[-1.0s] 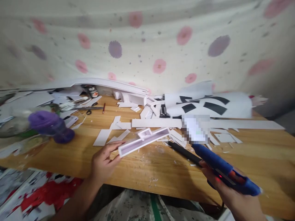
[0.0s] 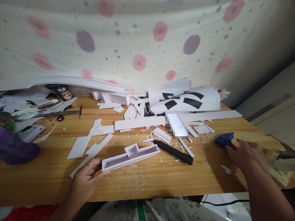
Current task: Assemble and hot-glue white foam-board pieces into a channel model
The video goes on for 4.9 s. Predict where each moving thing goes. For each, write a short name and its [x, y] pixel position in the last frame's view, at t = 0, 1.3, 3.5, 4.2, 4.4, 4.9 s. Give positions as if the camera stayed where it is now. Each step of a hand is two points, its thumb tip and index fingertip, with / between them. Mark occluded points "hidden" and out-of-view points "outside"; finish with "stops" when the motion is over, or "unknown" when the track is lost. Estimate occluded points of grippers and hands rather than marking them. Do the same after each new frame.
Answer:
blue hot glue gun: [227, 141] [221, 144] stops
T-shaped white foam-board panel: [94, 152] [96, 149] [125, 181] [134, 149] [131, 152] [128, 153]
left hand: [109, 168]/[106, 160] [90, 159]/[88, 153] [93, 195]/[97, 180] [104, 170]/[99, 155] [106, 172]/[103, 155] [105, 169]/[106, 160]
right hand: [227, 142]/[233, 141] [165, 149]/[159, 148] [156, 182]/[154, 166] [159, 150]/[157, 144] [158, 151]/[154, 146] [154, 150]/[151, 146]

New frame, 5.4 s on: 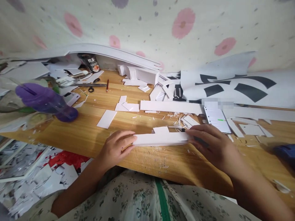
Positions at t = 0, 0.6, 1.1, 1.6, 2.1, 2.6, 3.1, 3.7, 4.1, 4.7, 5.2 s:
white foam-board channel model: [161, 142] [162, 142] [162, 142] [158, 141] [160, 142] [159, 144] [156, 131] [161, 131] [159, 128] [158, 132] [158, 131]
T-shaped white foam-board panel: [161, 137] [162, 138] [161, 138] [159, 137] [160, 146] [156, 156] [151, 135] [155, 131] [154, 129] [154, 132] [153, 131]
left hand: [132, 143]/[137, 138] [132, 143]/[136, 139] [133, 143]/[136, 140] [133, 143]/[136, 139] [134, 145]/[142, 144] [133, 147]/[138, 151] [160, 135]/[158, 120] [158, 127]/[161, 118] [159, 128]/[159, 116] [161, 131]/[162, 118] [161, 131]/[161, 118]
right hand: [191, 138]/[186, 133] [195, 141]/[191, 140] [194, 142]/[189, 141] [172, 146]/[169, 140] [176, 144]/[174, 136] [172, 157]/[163, 128] [158, 145]/[161, 114] [159, 147]/[161, 118] [159, 145]/[161, 118] [160, 148]/[159, 119] [159, 148]/[159, 119]

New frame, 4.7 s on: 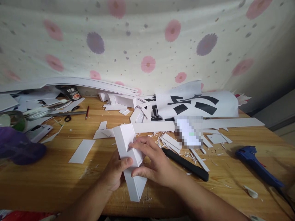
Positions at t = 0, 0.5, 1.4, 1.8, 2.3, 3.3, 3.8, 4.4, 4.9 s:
white foam-board channel model: [131, 160] [130, 160] [132, 151] [129, 148] [125, 145] [116, 140] [118, 141] [118, 147] [119, 145]
T-shaped white foam-board panel: [126, 161] [125, 160] [130, 154] [128, 151] [123, 148] [115, 143] [117, 144] [117, 153] [117, 151]
left hand: [133, 158]/[137, 142] [133, 158]/[136, 142] [133, 158]/[132, 142] [132, 157]/[129, 139] [131, 155]/[123, 136] [123, 146]/[116, 132] [124, 147]/[117, 132] [122, 157]/[118, 134] [131, 156]/[124, 135]
right hand: [131, 179]/[130, 146] [130, 179]/[129, 147] [137, 153]/[138, 137] [139, 151]/[143, 151] [140, 148]/[137, 146] [170, 157]/[163, 149] [192, 154]/[187, 150] [138, 174]/[138, 144] [142, 168]/[142, 142]

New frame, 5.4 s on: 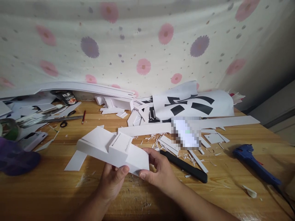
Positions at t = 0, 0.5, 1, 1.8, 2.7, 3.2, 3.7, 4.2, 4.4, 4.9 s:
white foam-board channel model: [115, 151] [116, 151] [119, 151] [119, 170] [126, 173] [130, 175] [131, 176] [127, 172] [130, 163] [133, 150]
T-shaped white foam-board panel: [113, 158] [115, 159] [117, 159] hidden hidden hidden hidden hidden [132, 171] [133, 147]
left hand: [127, 164]/[122, 141] [115, 155]/[110, 135] [116, 158]/[114, 136] [94, 189]/[89, 160] [106, 186]/[101, 160] [123, 183]/[125, 163] [128, 180]/[131, 162] [115, 187]/[116, 159] [111, 183]/[104, 140] [98, 153]/[106, 151]
right hand: [138, 176]/[137, 152] [144, 167]/[143, 144] [146, 164]/[146, 145] [142, 180]/[140, 151] [139, 175]/[135, 157] [138, 179]/[133, 158] [137, 183]/[131, 163] [138, 188]/[142, 141] [146, 161]/[148, 138] [160, 139]/[152, 138]

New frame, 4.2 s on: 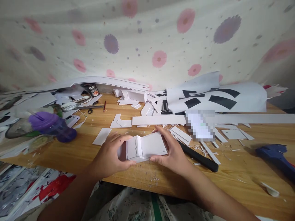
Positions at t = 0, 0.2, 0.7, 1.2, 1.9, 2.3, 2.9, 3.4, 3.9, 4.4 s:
white foam-board channel model: [141, 148] [143, 142] [146, 133] [139, 131] [147, 137] [147, 137] [144, 136] [148, 136] [149, 135] [147, 136]
T-shaped white foam-board panel: hidden [144, 148] [146, 131] [138, 127] [147, 133] [147, 134] [144, 134] [148, 132] [149, 131] [146, 130]
left hand: [130, 159]/[132, 138] [128, 153]/[123, 122] [119, 131]/[124, 132] [112, 131]/[120, 133] [118, 130]/[126, 134] [121, 130]/[131, 133] [110, 131]/[126, 132] [118, 127]/[130, 130] [120, 130]/[130, 128] [122, 131]/[120, 126]
right hand: [149, 159]/[155, 125] [157, 141]/[160, 125] [171, 125]/[163, 125] [163, 136]/[163, 122] [162, 139]/[163, 132] [162, 138]/[162, 133] [161, 141]/[162, 134] [164, 137]/[164, 132] [165, 136]/[167, 130] [164, 134]/[165, 130]

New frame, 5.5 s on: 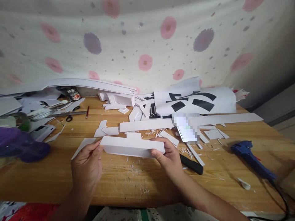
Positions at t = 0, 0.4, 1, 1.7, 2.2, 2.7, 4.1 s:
white foam-board channel model: [133, 145] [133, 145] [138, 143] [140, 141] [140, 142] [137, 143] [141, 140]
T-shaped white foam-board panel: [133, 141] [134, 141] [138, 138] [140, 134] [139, 134] [136, 135] [141, 131]
right hand: [151, 150]/[152, 143] [150, 151]/[152, 143] [155, 146]/[156, 140] [157, 141]/[158, 135] [155, 140]/[156, 137] [152, 140]/[154, 137] [156, 136]/[158, 134]

